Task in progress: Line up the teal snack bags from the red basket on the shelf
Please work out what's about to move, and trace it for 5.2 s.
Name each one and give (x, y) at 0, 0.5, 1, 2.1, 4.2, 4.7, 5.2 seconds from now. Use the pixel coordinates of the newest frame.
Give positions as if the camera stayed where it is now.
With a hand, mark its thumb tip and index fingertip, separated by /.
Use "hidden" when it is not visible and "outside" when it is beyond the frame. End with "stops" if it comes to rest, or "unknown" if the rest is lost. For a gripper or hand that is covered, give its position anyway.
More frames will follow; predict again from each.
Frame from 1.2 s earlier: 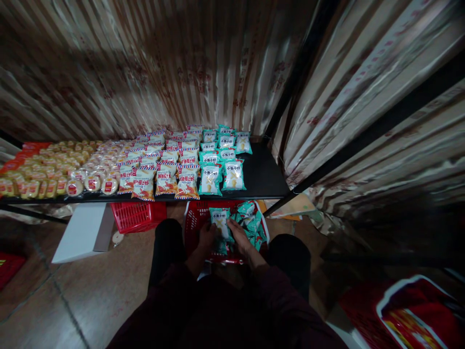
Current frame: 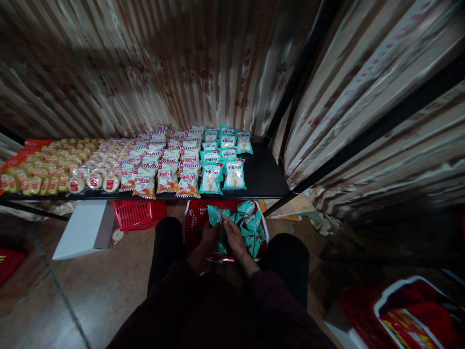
teal snack bag: (219, 224) (216, 225) (217, 226) (224, 224) (242, 219) (262, 199) (268, 182)
left hand: (221, 222)/(218, 221) (216, 225)/(215, 222) (216, 228)/(215, 223) (220, 230)/(219, 221) (237, 225)/(235, 222) (252, 208)/(252, 205) (256, 195)/(257, 186)
right hand: (225, 221)/(222, 216) (224, 228)/(226, 222) (225, 232)/(225, 220) (222, 231)/(224, 224) (249, 224)/(247, 216) (269, 205)/(265, 200) (274, 185)/(270, 182)

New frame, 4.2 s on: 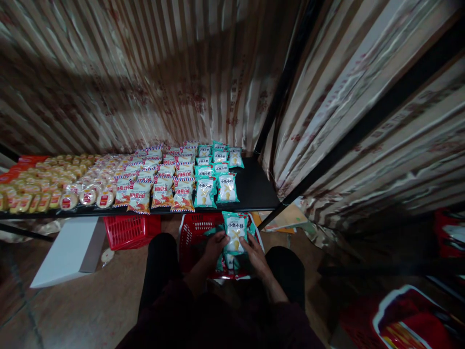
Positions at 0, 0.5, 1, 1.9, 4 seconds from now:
teal snack bag: (235, 232) (255, 210) (259, 191) (252, 168) (241, 161)
left hand: (231, 238)/(229, 235) (245, 220)/(245, 217) (248, 207)/(248, 198) (252, 187)/(246, 177) (250, 177)/(243, 170)
right hand: (242, 236)/(240, 228) (260, 217)/(256, 212) (263, 197)/(260, 194) (255, 174)/(253, 173) (246, 170)/(249, 165)

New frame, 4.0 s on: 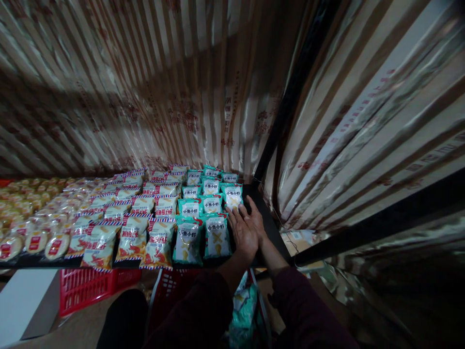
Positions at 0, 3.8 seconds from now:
teal snack bag: (233, 198) (228, 211)
right hand: (241, 207)/(245, 197) outside/(233, 323)

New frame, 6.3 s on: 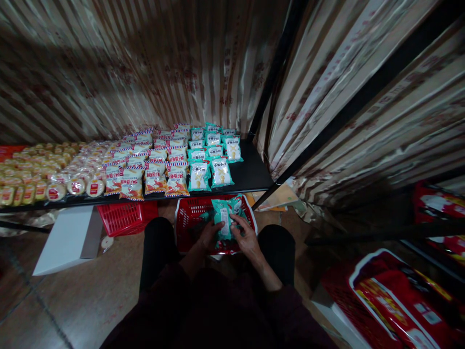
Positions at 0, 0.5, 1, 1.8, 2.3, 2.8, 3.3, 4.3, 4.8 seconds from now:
teal snack bag: (225, 219) (222, 221) (225, 221) (228, 222) (231, 219) (241, 210) (249, 190) (246, 164) (239, 161)
right hand: (233, 225)/(230, 216) (233, 226)/(228, 219) (228, 229)/(228, 216) (228, 229)/(234, 218) (239, 226)/(239, 216) (250, 216)/(248, 209) (257, 195)/(254, 191) (254, 167)/(253, 165) (248, 164)/(246, 164)

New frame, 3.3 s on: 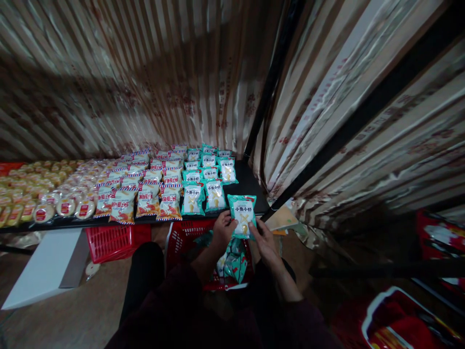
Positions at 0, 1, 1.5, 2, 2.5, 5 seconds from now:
teal snack bag: (243, 215) (240, 187) (234, 182) stops
left hand: (240, 221)/(233, 213) (239, 201)/(235, 188) (239, 196)/(235, 184) (241, 191)/(236, 184) (242, 194)/(240, 187) (205, 243)/(206, 240)
right hand: (250, 223)/(247, 217) (247, 191)/(247, 188) (241, 188)/(240, 186) (238, 188)/(239, 183) (242, 192)/(243, 187) (219, 246)/(218, 230)

